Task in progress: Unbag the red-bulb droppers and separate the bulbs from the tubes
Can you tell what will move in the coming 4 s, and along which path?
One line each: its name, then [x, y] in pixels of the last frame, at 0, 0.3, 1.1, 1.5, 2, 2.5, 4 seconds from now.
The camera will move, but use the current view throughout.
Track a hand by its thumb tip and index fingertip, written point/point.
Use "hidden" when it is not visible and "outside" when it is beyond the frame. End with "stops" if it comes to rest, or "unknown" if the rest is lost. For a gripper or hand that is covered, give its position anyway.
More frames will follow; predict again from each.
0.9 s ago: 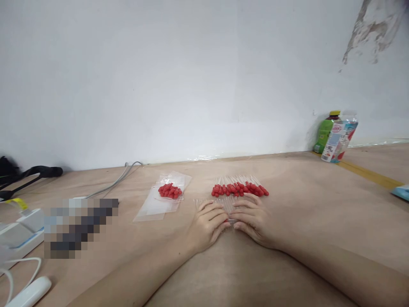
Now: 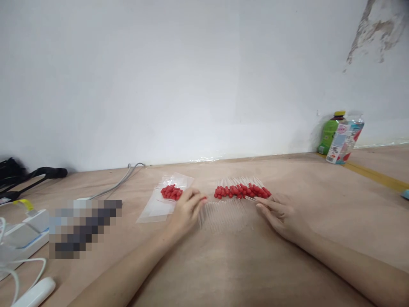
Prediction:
red rubber dropper bulb: [204, 200] [163, 175] [167, 184] stops
red rubber dropper bulb: hidden hidden hidden [217, 194] [219, 192] [216, 209] [227, 228]
clear glass dropper tube: hidden hidden hidden hidden hidden [231, 207] [235, 228]
left hand: [201, 198]/[205, 196] [168, 176]/[167, 174] [165, 175]/[166, 179] [184, 177]/[184, 178] [221, 187]/[216, 191] [211, 210]/[211, 209] [227, 230]/[231, 231]
right hand: [263, 206]/[255, 201] [263, 208]/[259, 205] [253, 218]/[247, 211] [253, 217]/[243, 204] [255, 213]/[247, 200] [242, 216]/[237, 194] [245, 231]/[234, 227]

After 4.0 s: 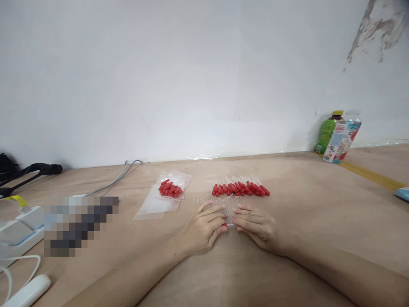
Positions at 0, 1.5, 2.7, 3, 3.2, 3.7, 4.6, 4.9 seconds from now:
red rubber dropper bulb: [215, 190] [220, 189] [218, 212] [218, 216] [219, 214] [226, 219] [223, 220] [210, 211]
clear glass dropper tube: hidden hidden [234, 213] [233, 216] [232, 214] [232, 218] [231, 219] [247, 207]
left hand: [224, 227]/[228, 228] [229, 192]/[225, 184] [209, 216]/[215, 211] [222, 221]/[224, 210] [223, 218]/[226, 213] [226, 220]/[229, 217] [224, 221]/[229, 221] [212, 211]/[216, 210]
right hand: [242, 228]/[231, 224] [247, 215]/[242, 202] [242, 216]/[235, 209] [242, 218]/[235, 215] [237, 222]/[231, 213] [233, 220]/[227, 216] [240, 222]/[230, 220] [252, 214]/[242, 209]

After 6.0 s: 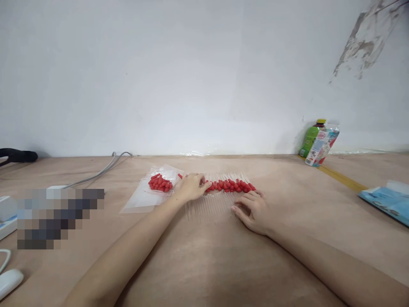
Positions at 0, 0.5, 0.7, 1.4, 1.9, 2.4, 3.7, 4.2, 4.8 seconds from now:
red rubber dropper bulb: [207, 184] [204, 181] [195, 183] [207, 204] [212, 208] [214, 212] [213, 213] [215, 214] [213, 219]
clear glass dropper tube: hidden hidden [205, 177] [222, 205] [218, 209] [219, 213] [218, 214] [219, 215] [221, 219]
left hand: [209, 183]/[203, 185] [202, 181]/[199, 187] [196, 188]/[194, 192] [205, 206]/[205, 202] [213, 210]/[216, 205] [214, 213]/[219, 213] [214, 217]/[217, 218] [215, 214]/[218, 211] [216, 222]/[214, 221]
right hand: [234, 207]/[236, 207] [237, 200]/[236, 197] [238, 200]/[236, 191] [229, 207]/[227, 205] [220, 212]/[214, 206] [223, 215]/[216, 215] [223, 220]/[216, 217] [222, 217]/[217, 217] [232, 222]/[220, 217]

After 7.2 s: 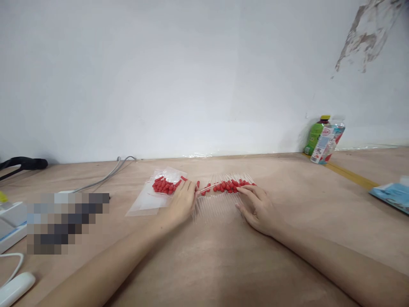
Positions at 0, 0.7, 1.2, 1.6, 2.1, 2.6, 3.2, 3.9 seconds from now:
red rubber dropper bulb: [195, 193] [215, 210] [218, 212] [216, 214] [189, 184] hidden hidden hidden
clear glass dropper tube: [206, 188] [223, 210] [223, 212] [223, 215] [240, 195] [244, 197] hidden hidden
red rubber dropper bulb: [197, 185] [197, 185] [197, 185] [197, 185] [197, 185] [197, 185] [199, 183] [206, 201]
left hand: [199, 191]/[199, 193] [217, 212]/[220, 208] [218, 215]/[223, 208] [217, 216]/[222, 214] [187, 188]/[191, 184] [178, 177]/[174, 176] [201, 180]/[196, 184] [204, 202]/[203, 201]
right hand: [240, 204]/[237, 190] [227, 211]/[221, 203] [227, 215]/[218, 209] [231, 216]/[221, 213] [249, 201]/[242, 195] [251, 200]/[248, 202] [242, 204]/[241, 203] [237, 207]/[233, 200]

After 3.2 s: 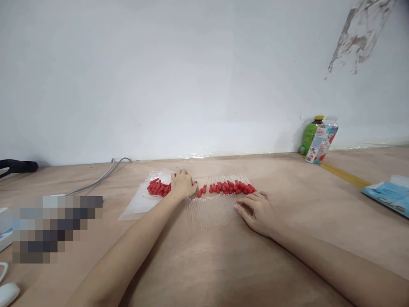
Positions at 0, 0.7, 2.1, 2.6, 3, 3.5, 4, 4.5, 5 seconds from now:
red rubber dropper bulb: [194, 185] [201, 204] [195, 191] stops
red rubber dropper bulb: [199, 193] [199, 193] [199, 193] [201, 210] [206, 211] [211, 214] [214, 218] [193, 211] [158, 175]
clear glass dropper tube: hidden hidden hidden [218, 208] [222, 213] [218, 214] [219, 217] [241, 206] [244, 202]
left hand: [197, 182]/[192, 186] [200, 205]/[199, 203] [202, 191]/[195, 194] [199, 210]/[200, 209] [208, 217]/[210, 208] [212, 216]/[216, 210] [213, 220]/[219, 216] [196, 210]/[200, 209] [158, 177]/[156, 171]
right hand: [238, 206]/[237, 205] [232, 208]/[229, 202] [235, 204]/[233, 203] [232, 208]/[229, 189] [228, 217]/[222, 211] [221, 216]/[215, 212] [223, 220]/[215, 219] [241, 208]/[233, 203] [248, 202]/[245, 202]

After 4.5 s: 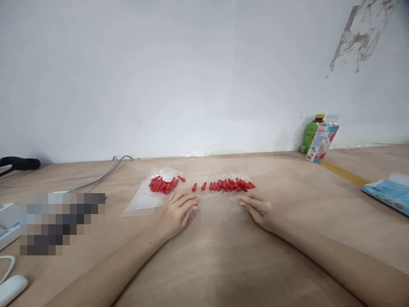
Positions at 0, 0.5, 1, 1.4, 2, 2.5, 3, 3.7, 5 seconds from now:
red rubber dropper bulb: [194, 206] [159, 172] [169, 178] hidden hidden hidden hidden hidden hidden
red rubber dropper bulb: [204, 186] [204, 186] [204, 186] [204, 186] [199, 186] [211, 210] [216, 213] [215, 219] hidden
clear glass dropper tube: hidden hidden hidden hidden [209, 179] [225, 210] [221, 213] [221, 218] hidden
left hand: [197, 206]/[201, 205] [160, 175]/[157, 168] [173, 176]/[168, 178] [201, 182]/[195, 183] [197, 189]/[195, 190] [209, 211]/[208, 208] [216, 216]/[220, 212] [215, 220]/[219, 220] [186, 174]/[184, 175]
right hand: [242, 204]/[233, 200] [249, 199]/[246, 199] [239, 203]/[240, 202] [241, 199]/[241, 195] [242, 197]/[240, 186] [229, 213]/[223, 204] [224, 217]/[216, 209] [230, 221]/[219, 216] [246, 201]/[245, 203]

